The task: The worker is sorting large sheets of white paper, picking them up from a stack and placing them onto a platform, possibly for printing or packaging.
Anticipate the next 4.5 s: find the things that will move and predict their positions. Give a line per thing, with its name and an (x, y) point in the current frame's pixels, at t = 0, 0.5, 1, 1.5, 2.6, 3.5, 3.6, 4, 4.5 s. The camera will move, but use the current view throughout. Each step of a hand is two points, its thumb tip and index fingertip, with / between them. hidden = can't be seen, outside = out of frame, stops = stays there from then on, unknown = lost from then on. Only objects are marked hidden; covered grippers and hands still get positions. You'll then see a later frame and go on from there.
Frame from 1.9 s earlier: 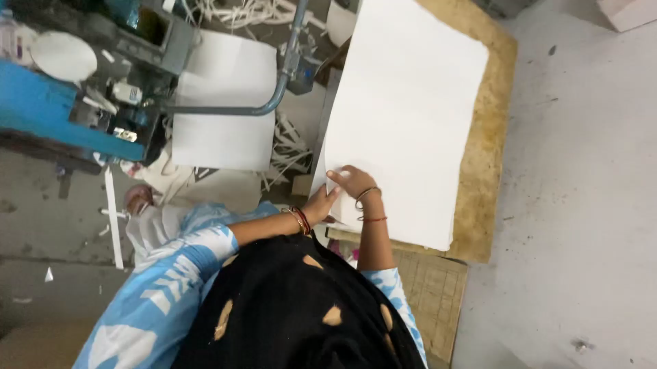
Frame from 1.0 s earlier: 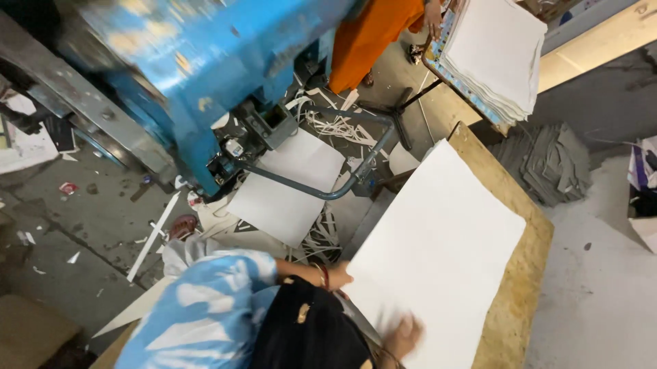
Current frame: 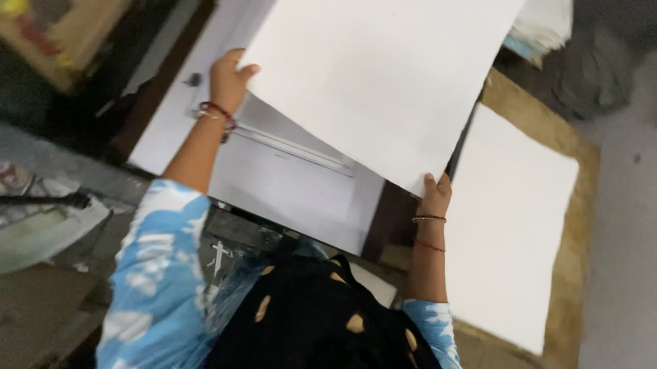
large white paper sheet: (385, 67) (337, 51) (316, 61) stops
large white paper sheet: (506, 225) (506, 225) (506, 225) (497, 234) (491, 217) (484, 204) (471, 204) (468, 200) (412, 92)
left hand: (257, 68)/(251, 55) (224, 89)/(212, 95) (200, 101)/(170, 89) (280, 138)/(272, 123) (423, 258)/(421, 236) (399, 249)/(398, 234) (379, 241)/(380, 226) (383, 234)/(387, 213) (304, 97)/(308, 82)
right hand: (426, 171)/(426, 165) (379, 156)/(396, 140) (442, 199)/(442, 197) (415, 254)/(441, 253) (422, 235)/(432, 233) (483, 285)/(476, 283) (496, 322)/(493, 320) (462, 314)/(458, 315) (455, 221)/(461, 209)

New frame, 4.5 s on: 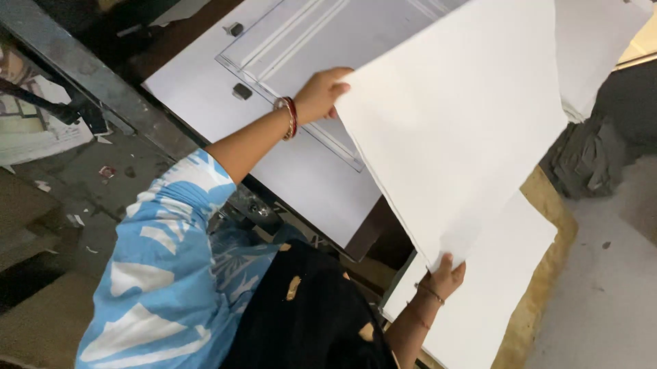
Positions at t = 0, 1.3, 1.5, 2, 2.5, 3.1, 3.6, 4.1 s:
large white paper sheet: (457, 118) (346, 102) stops
large white paper sheet: (483, 287) (483, 287) (487, 257) (491, 258) (491, 259) (491, 261) (492, 260) (489, 241)
left hand: (349, 86)/(357, 73) (223, 62)/(206, 31) (271, 90)/(264, 64) (403, 257)/(412, 247) (387, 269)/(391, 262) (411, 280)/(412, 269) (407, 276)/(404, 261) (382, 261)/(388, 254)
right hand: (449, 254)/(456, 244) (418, 272)/(434, 281) (392, 280)/(414, 287) (408, 265)/(421, 264) (399, 254)/(419, 258) (407, 252)/(416, 254) (411, 250)/(419, 251) (444, 307)/(448, 305)

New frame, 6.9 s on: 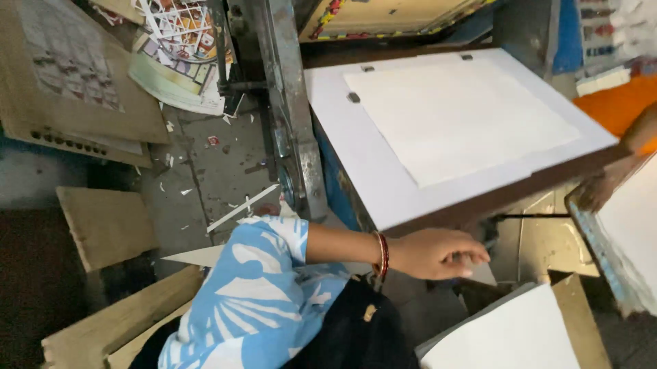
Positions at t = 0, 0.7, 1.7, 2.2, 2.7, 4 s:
large white paper sheet: (508, 338) outside (511, 363) (513, 362) (527, 211) (448, 159)
left hand: (465, 266)/(481, 252) (409, 364)/(415, 354) (388, 298)/(390, 301) (475, 289)/(477, 295) (431, 140)/(435, 136) (342, 117)/(334, 95)
right hand: (435, 355)/(434, 350) (434, 348)/(439, 356) outside outside unknown

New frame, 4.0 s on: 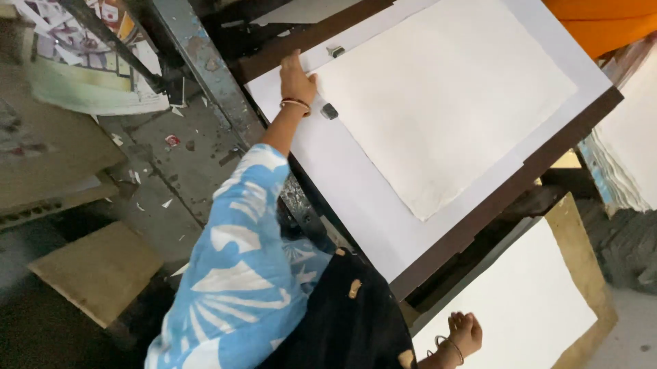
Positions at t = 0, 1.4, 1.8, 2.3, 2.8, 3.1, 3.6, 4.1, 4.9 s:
large white paper sheet: (441, 103) hidden hidden (343, 42) (343, 42) (343, 42) hidden hidden hidden
large white paper sheet: (513, 307) (532, 343) (523, 322) (490, 309) (554, 215) (507, 105) (435, 105) (419, 94) hidden
large white paper sheet: hidden hidden hidden hidden hidden (506, 310) (506, 310) (506, 310) (524, 328)
left hand: (314, 79)/(297, 56) (422, 328)/(420, 314) (408, 307)/(416, 305) (426, 265)/(428, 262) (487, 123)/(498, 119) (391, 52)/(382, 48) (313, 84)/(304, 80) (261, 54)/(247, 29) (431, 251)/(440, 242)
right hand: (467, 312)/(466, 309) (437, 308)/(446, 314) outside outside (475, 276)/(481, 265) (473, 238)/(476, 237) (449, 230)/(452, 228) (478, 266)/(474, 265) (427, 301)/(443, 303)

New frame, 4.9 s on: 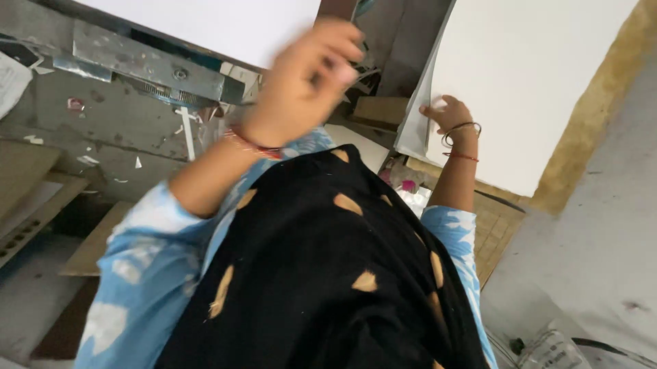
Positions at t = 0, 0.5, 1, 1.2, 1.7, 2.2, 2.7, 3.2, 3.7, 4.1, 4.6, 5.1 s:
large white paper sheet: (524, 82) (528, 86) (531, 78) (533, 80) (529, 70) (524, 71) (498, 47) outside outside outside hidden hidden
large white paper sheet: hidden hidden hidden hidden hidden hidden hidden (487, 48) (487, 48) (487, 48) (487, 48) (518, 102)
left hand: (348, 70)/(351, 47) (407, 129)/(408, 117) (421, 131)/(411, 129) (421, 133)/(408, 129) (431, 131)/(417, 127) (423, 127)/(418, 125) (372, 98)/(378, 86) outside outside outside outside (184, 45)/outside
right hand: (421, 110)/(443, 99) (418, 102)/(439, 92) (412, 102)/(433, 93) (420, 101)/(432, 95) (416, 98)/(437, 90) (439, 90)/(441, 91) (458, 186)/(465, 186) (429, 95)/(441, 79) outside (374, 31)/(374, 19) (417, 129)/(452, 130) (409, 124)/(418, 127)

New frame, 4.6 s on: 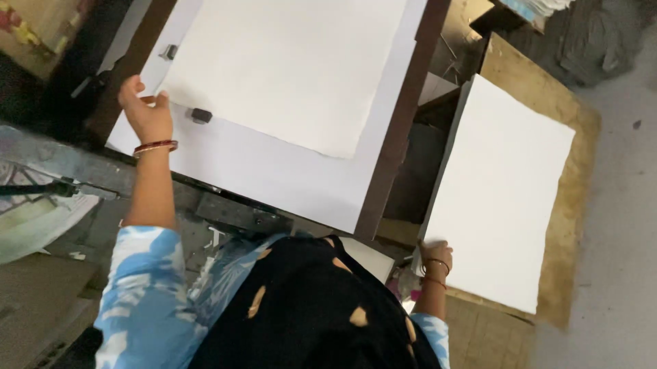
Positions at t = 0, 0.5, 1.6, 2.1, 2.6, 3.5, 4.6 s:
large white paper sheet: (498, 195) (499, 232) (517, 230) (489, 191) (478, 223) (302, 4) (288, 28)
large white paper sheet: hidden hidden hidden hidden hidden (483, 193) (510, 179)
left hand: (167, 98)/(141, 77) (321, 180)/(312, 152) (409, 240)/(403, 215) (386, 224)/(391, 214) (394, 169)/(402, 157) (201, 55)/(195, 56) (433, 240)/(442, 221)
right hand: (419, 239)/(447, 243) (414, 234)/(420, 237) (414, 222)/(426, 222) (489, 280)/(488, 280) (447, 282)/(452, 280) (395, 142)/(398, 135) (415, 219)/(426, 226)

